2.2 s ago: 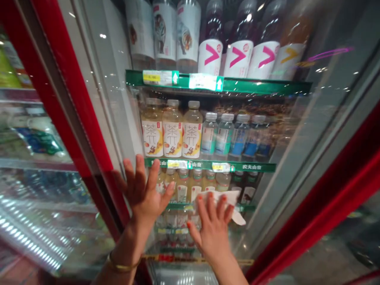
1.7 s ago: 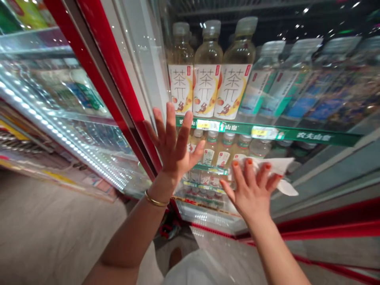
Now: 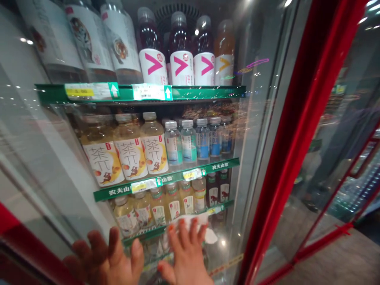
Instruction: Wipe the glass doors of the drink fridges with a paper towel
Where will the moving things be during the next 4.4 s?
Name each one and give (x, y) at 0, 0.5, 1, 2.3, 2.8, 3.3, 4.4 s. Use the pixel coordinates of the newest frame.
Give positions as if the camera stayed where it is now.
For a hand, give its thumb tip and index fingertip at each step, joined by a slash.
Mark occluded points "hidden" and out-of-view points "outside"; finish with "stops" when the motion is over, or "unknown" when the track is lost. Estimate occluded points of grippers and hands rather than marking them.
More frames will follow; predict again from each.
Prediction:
white paper towel: (193, 230) (190, 230) (196, 216) (167, 217) (140, 229) (107, 254) (220, 156)
left hand: (137, 238)/(112, 225) (135, 237)/(115, 233) (137, 237)/(117, 234) (132, 239)/(111, 236) (118, 271)/(80, 272) outside (121, 204)/(90, 187)
right hand: (174, 249)/(183, 219) (166, 254)/(176, 218) (173, 239)/(180, 209) (153, 243)/(152, 213) (133, 254)/(119, 229) (88, 283)/(63, 272) (190, 177)/(187, 156)

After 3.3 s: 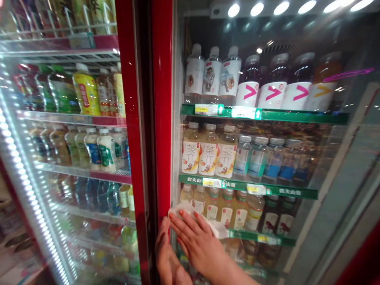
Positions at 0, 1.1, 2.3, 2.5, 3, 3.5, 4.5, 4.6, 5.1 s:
white paper towel: (195, 221) (323, 181) (278, 237) (343, 251) (375, 196) (366, 175) (210, 179) (211, 147) (270, 149)
left hand: (173, 264)/(162, 235) (224, 189)/(234, 170) (272, 173)/(306, 151) (275, 173)/(308, 152) (250, 191)/(269, 173) (219, 217)/(225, 198) (223, 190)/(223, 171) (221, 172)/(222, 152) (262, 171)/(280, 144)
right hand: (183, 233)/(174, 217) (275, 189)/(288, 170) (256, 234)/(261, 218) (298, 238)/(332, 235) (303, 196)/(340, 182) (303, 178)/(334, 156) (327, 220)/(353, 204) (328, 219)/(352, 203) (329, 221)/(357, 205)

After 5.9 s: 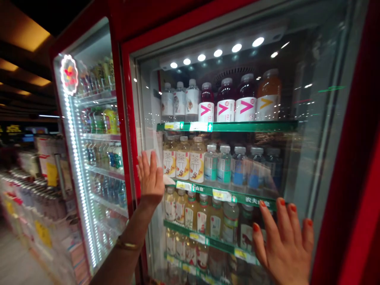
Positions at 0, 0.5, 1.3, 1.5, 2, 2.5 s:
white paper towel: (157, 171) (166, 202) (206, 242) (217, 253) (207, 257) (200, 232)
left hand: (166, 178)/(158, 159) (176, 212)/(165, 196) (179, 232)/(163, 220) (225, 264)/(214, 238) (223, 276)/(213, 246) (210, 242)/(208, 220)
right hand: (258, 224)/(265, 209) (249, 224)/(262, 207) (252, 228)/(258, 211) (251, 229)/(257, 212) (250, 239)/(254, 225) (248, 235)/(254, 222)

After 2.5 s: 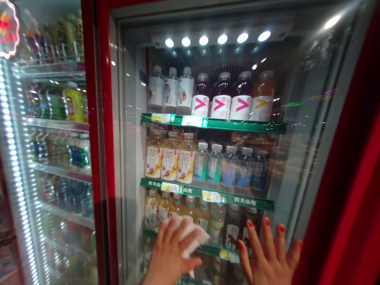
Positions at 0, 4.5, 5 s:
white paper towel: (189, 236) (179, 240) (175, 221)
left hand: (199, 245)/(198, 222) (175, 225)/(167, 207) (172, 211)/(163, 193)

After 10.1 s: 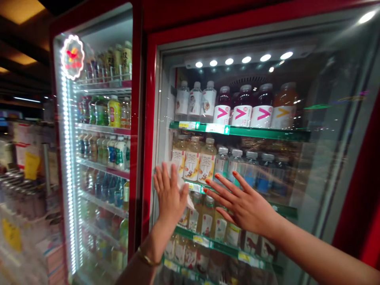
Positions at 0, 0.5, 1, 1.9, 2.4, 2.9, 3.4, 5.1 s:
white paper towel: (180, 190) (203, 200) (218, 195) (222, 166) (228, 148) (247, 152) (198, 173) (241, 221)
left hand: (187, 189)/(175, 171) (211, 207)/(209, 184) (228, 213)/(235, 187) (222, 185)/(240, 167) (238, 177)/(253, 150) (248, 188)/(272, 162) (207, 182)/(210, 162) (191, 260)/(195, 206)
right hand: (217, 209)/(205, 190) (219, 199)/(216, 180) (242, 206)/(259, 186) (247, 208)/(264, 190) (249, 207)/(271, 194) (259, 219)/(283, 208) (257, 219)/(274, 206) (207, 239)/(220, 208)

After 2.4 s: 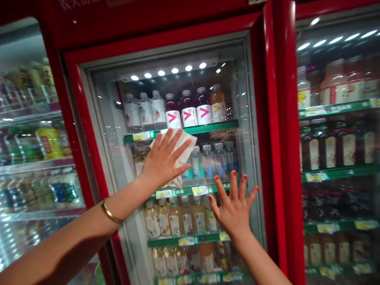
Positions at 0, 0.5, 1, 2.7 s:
white paper towel: (177, 150) (193, 150) (155, 181) (202, 209)
left hand: (193, 173)/(194, 147) (203, 179)/(209, 152) (169, 186)/(163, 167) (158, 268)/(159, 214)
right hand: (209, 194)/(217, 178) (218, 201)/(227, 186) (217, 202)/(222, 187) (178, 239)/(184, 205)

